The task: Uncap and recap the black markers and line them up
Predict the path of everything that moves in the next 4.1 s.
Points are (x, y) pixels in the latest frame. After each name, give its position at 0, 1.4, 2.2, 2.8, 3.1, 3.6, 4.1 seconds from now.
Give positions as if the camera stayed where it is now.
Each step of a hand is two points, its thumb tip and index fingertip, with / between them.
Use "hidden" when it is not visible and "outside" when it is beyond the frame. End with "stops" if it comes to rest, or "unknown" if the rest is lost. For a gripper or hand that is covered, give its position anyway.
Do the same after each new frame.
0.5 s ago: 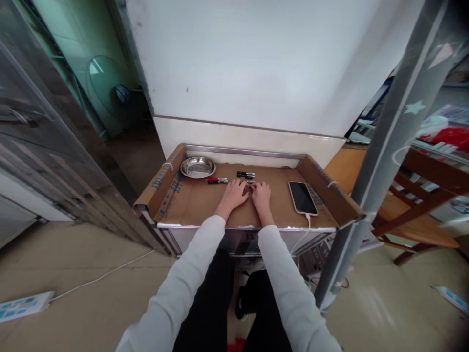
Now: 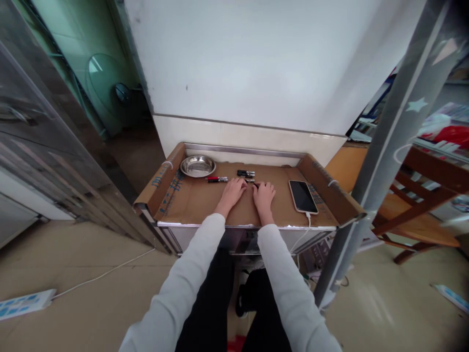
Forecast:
black marker: (245, 181) (244, 180) (243, 186) (240, 183) (232, 180) (217, 182) (216, 186)
left hand: (245, 188)/(246, 187) (241, 185)/(247, 181) (246, 188)/(247, 184) (243, 185)/(246, 182) (237, 182)/(238, 179) (224, 186)/(223, 181) (239, 183)/(242, 180)
right hand: (256, 186)/(258, 186) (250, 186)/(245, 184) (258, 185)/(252, 183) (254, 184)/(249, 179) (252, 188)/(255, 169) (250, 187)/(249, 176) (255, 184)/(254, 180)

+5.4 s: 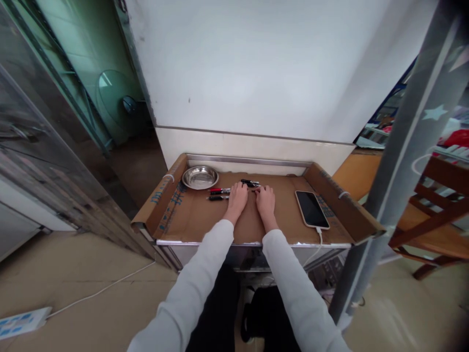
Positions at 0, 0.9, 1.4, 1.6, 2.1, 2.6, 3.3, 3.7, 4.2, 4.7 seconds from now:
black marker: (249, 186) (250, 188) (248, 189) (249, 191) (251, 187) (241, 186) (220, 201) stops
black marker cap: (256, 191) (257, 189) (263, 190) (265, 190) (268, 189) hidden hidden hidden hidden hidden
left hand: (247, 190)/(247, 190) (248, 191)/(251, 189) (253, 193)/(251, 187) (253, 194)/(250, 191) (250, 191)/(250, 188) (247, 188)/(249, 184) (223, 205)/(223, 197) (235, 212)/(240, 206) (246, 194)/(246, 191) (245, 188)/(245, 184)
right hand: (258, 191)/(257, 191) (254, 192)/(251, 191) (266, 191)/(263, 190) (267, 192)/(264, 190) (270, 190)/(266, 188) (257, 197)/(261, 179) (262, 194)/(264, 181) (255, 192)/(255, 184) (258, 192)/(259, 189) (259, 190)/(259, 188)

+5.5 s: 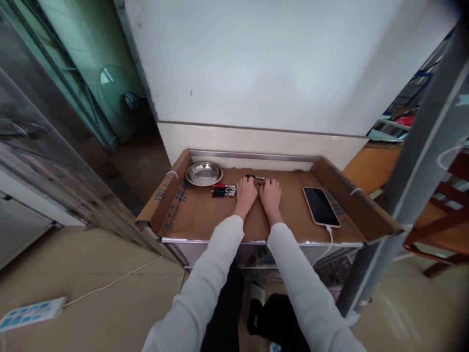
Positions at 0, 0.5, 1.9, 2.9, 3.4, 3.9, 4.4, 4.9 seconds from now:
black marker: (255, 177) (255, 177) (253, 178) (255, 179) (252, 179) (247, 181) (220, 196) (219, 197)
left hand: (251, 186)/(252, 183) (253, 187)/(253, 185) (255, 184)/(256, 181) (256, 188)/(257, 178) (256, 183)/(256, 181) (251, 183)/(253, 180) (223, 200)/(225, 195) (231, 201)/(232, 196)
right hand: (265, 186)/(265, 185) (265, 186)/(265, 185) (262, 185)/(257, 182) (266, 185)/(264, 183) (268, 184)/(266, 182) (258, 189)/(261, 173) (259, 192)/(261, 178) (258, 193)/(257, 183)

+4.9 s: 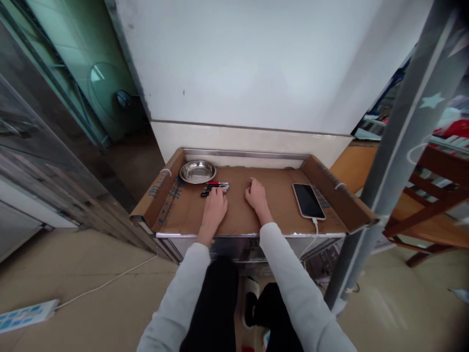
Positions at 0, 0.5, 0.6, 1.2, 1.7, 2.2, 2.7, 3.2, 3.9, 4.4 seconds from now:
black marker: (213, 194) (215, 192) (216, 192) (214, 191) (220, 191) (234, 188) (246, 175) (247, 176) (243, 177) (246, 181)
left hand: (224, 197)/(226, 193) (222, 196)/(223, 192) (222, 196)/(223, 192) (215, 195)/(214, 189) (223, 197)/(223, 193) (238, 190)/(239, 189) (249, 173)/(248, 166) (246, 170)/(247, 163) (238, 175)/(242, 175) (245, 186)/(252, 184)
right hand: (251, 189)/(250, 180) (251, 189)/(250, 180) (251, 189)/(249, 180) (251, 189)/(249, 181) (251, 189)/(249, 181) (246, 183)/(241, 185) (250, 179)/(247, 180) (250, 180)/(248, 178) (253, 180)/(252, 180) (253, 181)/(252, 183)

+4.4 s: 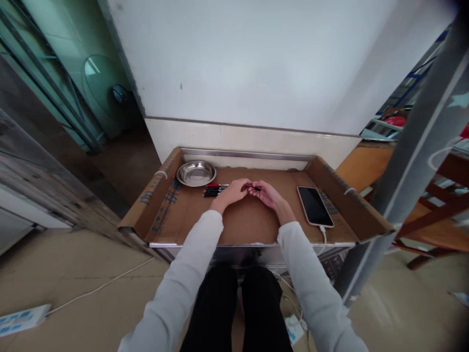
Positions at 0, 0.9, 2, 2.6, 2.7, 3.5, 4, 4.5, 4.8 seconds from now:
black marker: (212, 196) (212, 196) (212, 196) (216, 194) (218, 196) (248, 183) (238, 180) (244, 201) (248, 189)
left hand: (247, 190)/(254, 187) (243, 180)/(245, 178) (236, 182)/(238, 181) (224, 197)/(224, 196) (228, 198)/(227, 197) (253, 179)/(250, 170) (231, 173)/(228, 173) (241, 200)/(240, 199) (246, 190)/(245, 188)
right hand: (255, 185)/(254, 186) (252, 195)/(245, 189) (251, 189)/(248, 188) (259, 184)/(253, 183) (258, 184)/(253, 183) (254, 180)/(251, 178) (255, 181)/(251, 178) (265, 180)/(266, 171) (257, 185)/(258, 168)

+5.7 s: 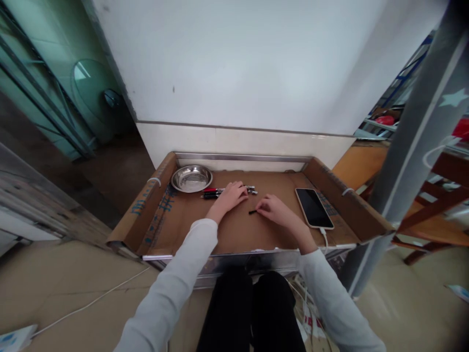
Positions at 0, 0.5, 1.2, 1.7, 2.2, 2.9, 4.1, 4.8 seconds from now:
black marker: (211, 197) (211, 197) (216, 196) (215, 199) (232, 187) (240, 184) (237, 196) (245, 194)
black marker cap: (252, 212) (250, 195) (247, 192) hidden hidden hidden hidden hidden
left hand: (247, 197)/(246, 196) (241, 194)/(239, 191) (213, 198)/(218, 192) (211, 204)/(211, 198) (235, 188)/(235, 182) (236, 178)/(235, 170) (239, 198)/(243, 197) (238, 191)/(238, 191)
right hand: (259, 209)/(256, 211) (254, 193)/(249, 193) (251, 191)/(253, 189) (244, 189)/(243, 189) (242, 184)/(238, 185) (247, 183)/(243, 182) (251, 205)/(251, 196) (257, 196)/(255, 194)

